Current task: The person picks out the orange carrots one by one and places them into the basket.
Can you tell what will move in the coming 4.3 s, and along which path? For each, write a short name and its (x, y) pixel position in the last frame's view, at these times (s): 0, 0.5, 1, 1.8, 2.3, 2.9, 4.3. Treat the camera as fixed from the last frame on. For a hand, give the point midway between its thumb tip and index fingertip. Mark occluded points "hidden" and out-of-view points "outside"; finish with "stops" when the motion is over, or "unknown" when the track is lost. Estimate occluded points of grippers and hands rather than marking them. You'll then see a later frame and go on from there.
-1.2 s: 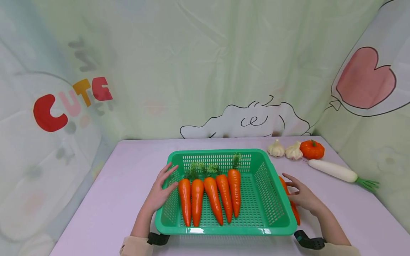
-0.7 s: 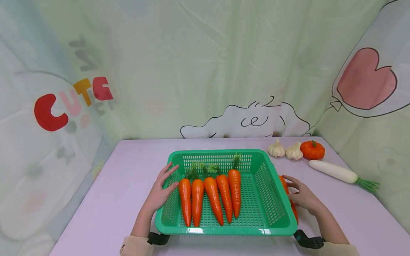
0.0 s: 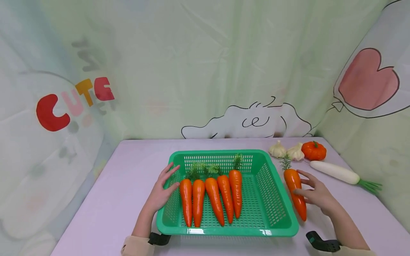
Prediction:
orange carrot with green top: (296, 193) (301, 184) (292, 180) (269, 183) (258, 184) (254, 192) (252, 199)
right hand: (305, 180) (310, 170) (301, 165) (276, 168) (265, 170) (260, 179) (259, 182)

